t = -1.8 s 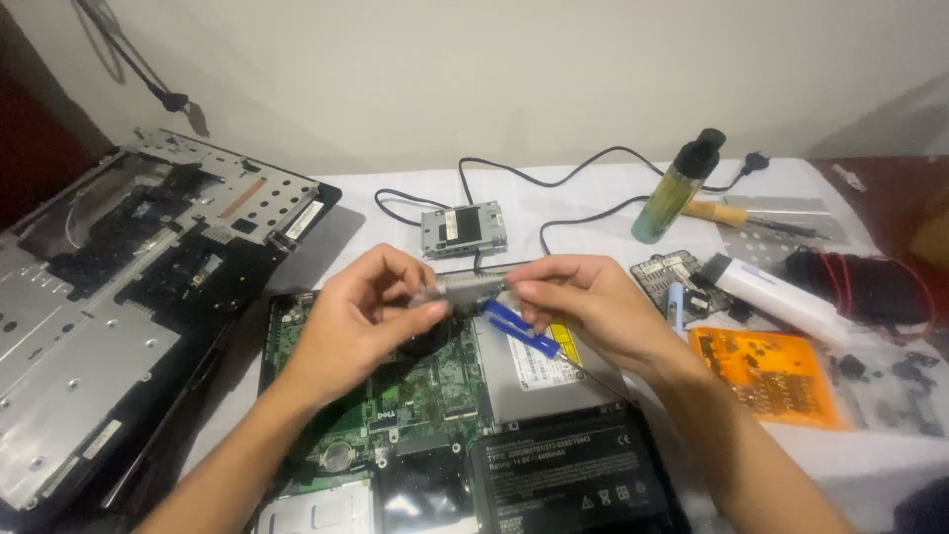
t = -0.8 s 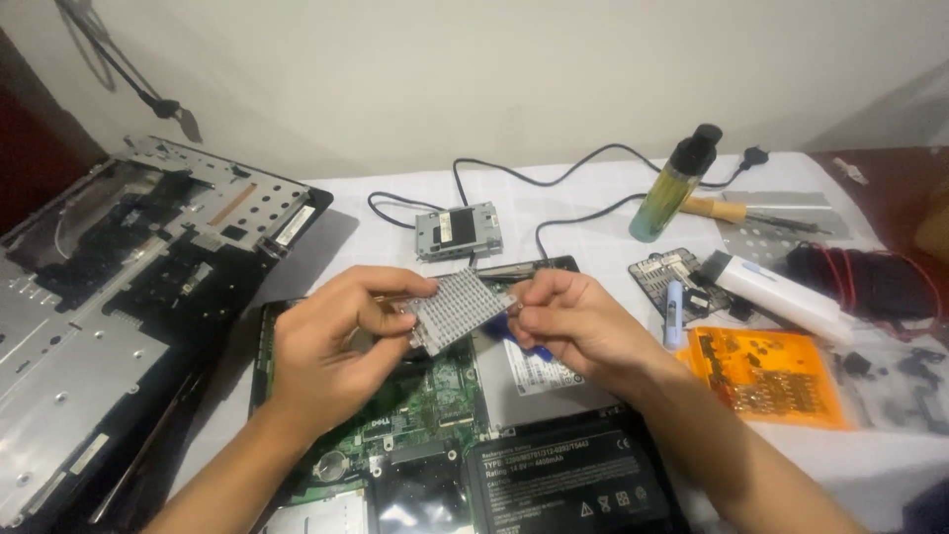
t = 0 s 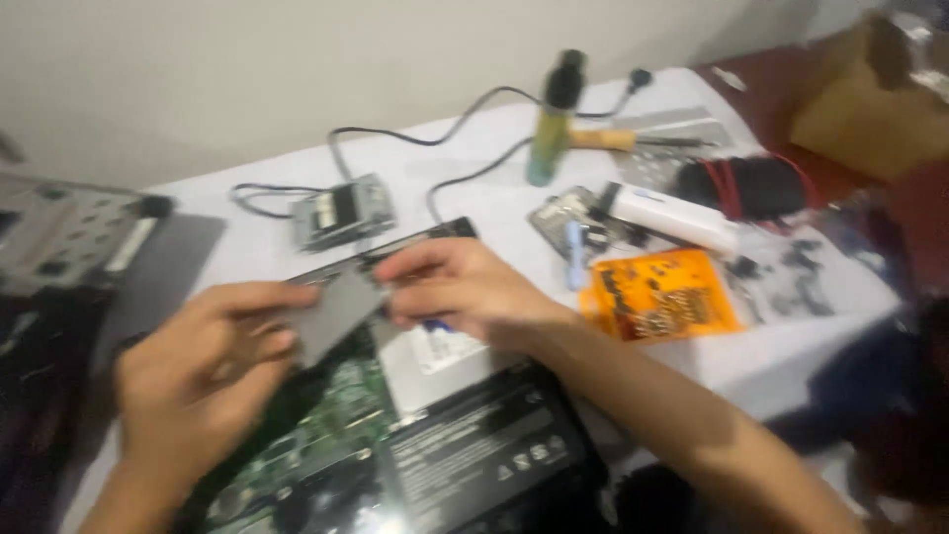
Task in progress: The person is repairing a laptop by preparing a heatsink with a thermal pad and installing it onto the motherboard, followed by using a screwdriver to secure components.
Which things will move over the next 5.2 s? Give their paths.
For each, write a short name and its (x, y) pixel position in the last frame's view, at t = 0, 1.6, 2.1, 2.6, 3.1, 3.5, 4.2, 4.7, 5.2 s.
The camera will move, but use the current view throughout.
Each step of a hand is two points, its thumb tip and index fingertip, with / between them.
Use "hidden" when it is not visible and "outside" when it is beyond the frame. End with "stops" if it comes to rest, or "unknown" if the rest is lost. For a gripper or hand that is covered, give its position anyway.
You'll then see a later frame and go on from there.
silver finned heatsink: (338, 311) (347, 268) (442, 233) (446, 223) (428, 219) (419, 215) (435, 264) (448, 304) (440, 303)
left hand: (296, 336)/(268, 370) (313, 332)/(304, 327) (450, 292)/(451, 267) (623, 271)/(637, 264) (610, 256)/(643, 267) (616, 259)/(646, 261) (576, 253)/(597, 241) (366, 255)/(356, 255) (356, 261)/(351, 273)
right hand: (398, 305)/(382, 274) (429, 216)/(410, 213) (444, 187)/(425, 169) (454, 184)/(428, 169) (441, 196)/(413, 184) (429, 197)/(409, 185) (468, 215)/(455, 207) (403, 269)/(380, 273) (399, 269)/(378, 263)

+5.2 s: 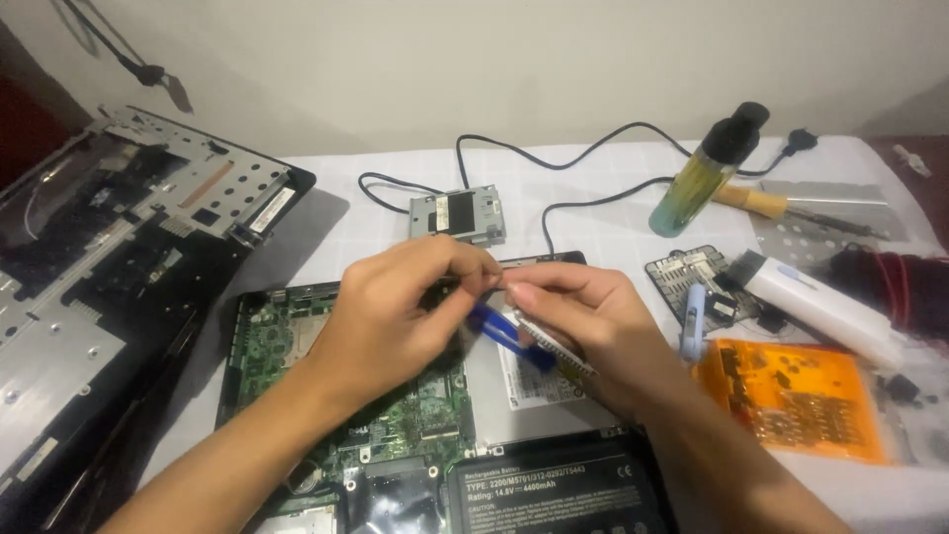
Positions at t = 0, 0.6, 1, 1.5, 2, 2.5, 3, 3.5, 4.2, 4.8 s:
silver finned heatsink: (546, 340) (544, 338) (544, 339) (543, 339) (547, 319) (556, 321) (558, 322) (558, 320) (525, 304) (506, 261)
left hand: (480, 280)/(475, 292) (479, 291)/(476, 299) (478, 287)/(486, 288) (481, 287)/(481, 293) (507, 298)/(479, 276) (525, 318)/(497, 294) (523, 316)/(492, 294) (522, 316)/(493, 294) (503, 298)/(482, 263) (488, 275)/(470, 260)
right hand: (514, 295)/(491, 282) (514, 294)/(496, 284) (515, 290)/(498, 288) (513, 291)/(494, 284) (543, 265)/(529, 248) (560, 258)/(554, 237) (562, 259)/(555, 235) (561, 258)/(556, 236) (551, 262)/(547, 241) (534, 282)/(523, 258)

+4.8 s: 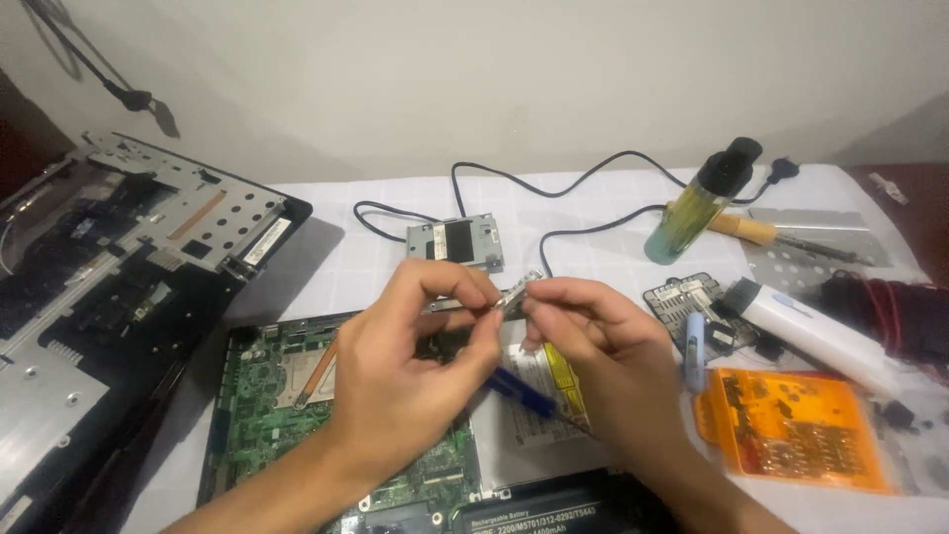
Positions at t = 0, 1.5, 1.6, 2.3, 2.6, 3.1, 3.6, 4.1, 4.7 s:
silver finned heatsink: (512, 298) (479, 312) (479, 311) (522, 310) (532, 307) (504, 289) stops
left hand: (495, 315)/(478, 301) (487, 323)/(477, 297) (484, 321)/(478, 298) (487, 321)/(512, 330) (487, 321)/(515, 336) (506, 307)/(527, 333) (516, 319)/(526, 344) (505, 311)/(517, 348) (503, 314)/(513, 354)
right hand: (538, 318)/(526, 292) (539, 317)/(538, 301) (540, 313)/(541, 294) (538, 329)/(546, 311) (535, 327)/(551, 303) (538, 324)/(535, 308) (550, 321)/(531, 325) (546, 315)/(519, 332) (547, 327)/(522, 319)

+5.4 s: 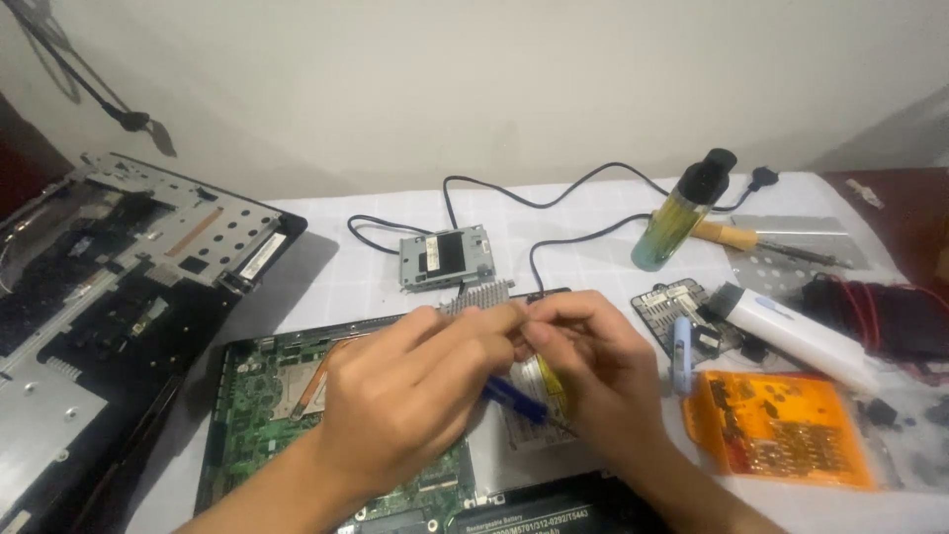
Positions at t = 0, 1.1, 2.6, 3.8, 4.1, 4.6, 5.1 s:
silver finned heatsink: (482, 303) (473, 309) (520, 318) (532, 304) (515, 365) (469, 341) (473, 344)
left hand: (498, 325)/(500, 357) (517, 354)/(511, 365) (488, 345)/(499, 362) (537, 395)/(551, 361) (496, 378)/(503, 315) (468, 341)/(465, 314) (471, 343)/(468, 317)
right hand: (536, 335)/(525, 327) (524, 335)/(506, 354) (546, 338)/(530, 332) (561, 317)/(547, 319) (554, 378)/(553, 336) (761, 384)/(737, 387) (770, 405)/(754, 400)

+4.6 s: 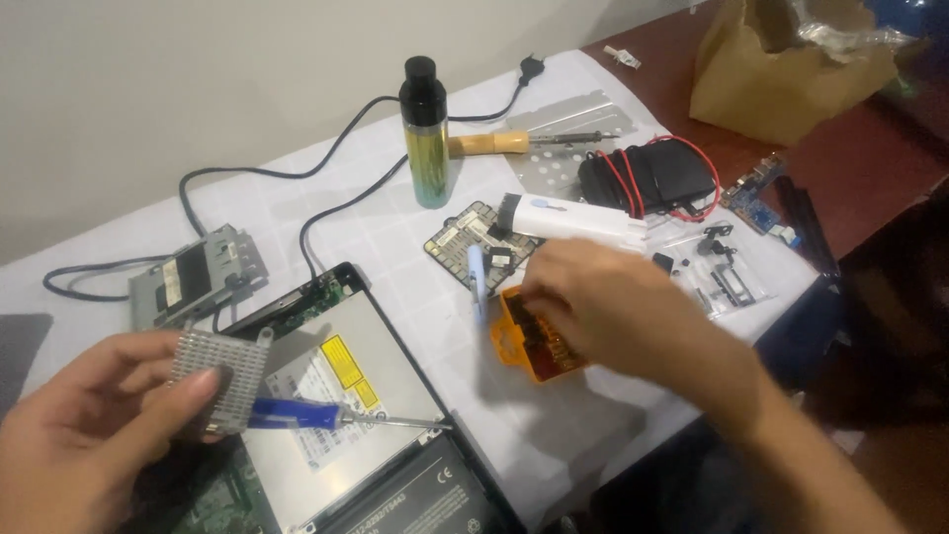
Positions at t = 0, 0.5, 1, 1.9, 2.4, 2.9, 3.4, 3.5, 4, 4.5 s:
silver finned heatsink: (220, 380) (222, 382) (213, 383) (222, 382) (155, 358) (156, 374) (196, 354) (192, 355) (191, 345) (233, 326)
left hand: (215, 381)/(204, 351) (214, 385)/(206, 354) (210, 383)/(198, 354) (214, 408)/(196, 348) (156, 396)/(112, 309) (100, 403)/(92, 376) (119, 403)/(88, 385) (116, 402)/(84, 381) (148, 396)/(113, 377) (167, 395)/(133, 378)
right hand: (539, 292)/(527, 301) (549, 310)/(539, 309) (523, 302)/(531, 307) (420, 285)/(424, 307) (166, 414)/(170, 404) (188, 361)/(179, 360) (187, 363)/(181, 366) (184, 366)/(182, 369) (187, 376)/(183, 374) (231, 334)/(226, 303)

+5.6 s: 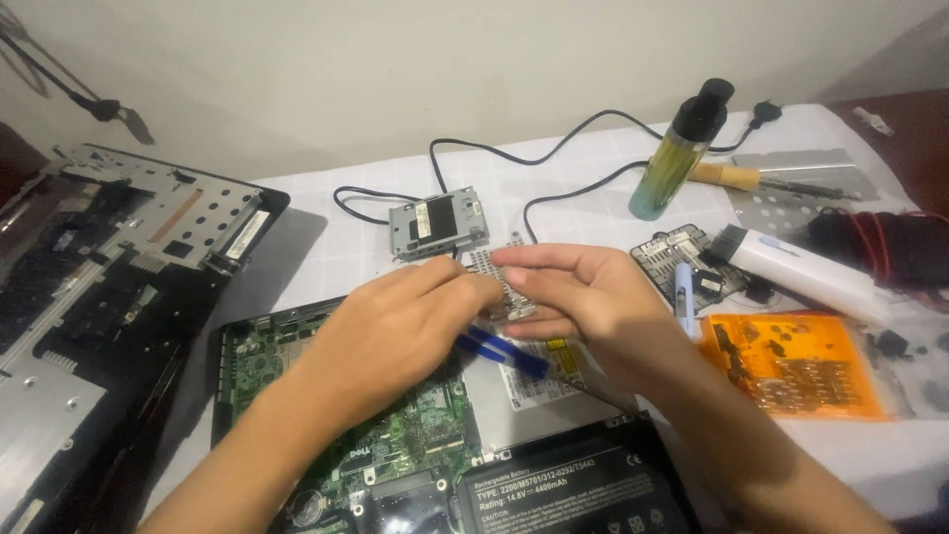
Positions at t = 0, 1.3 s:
left hand: (472, 310)/(490, 295) (478, 293)/(485, 255)
right hand: (509, 281)/(486, 260) (507, 269)/(474, 323)

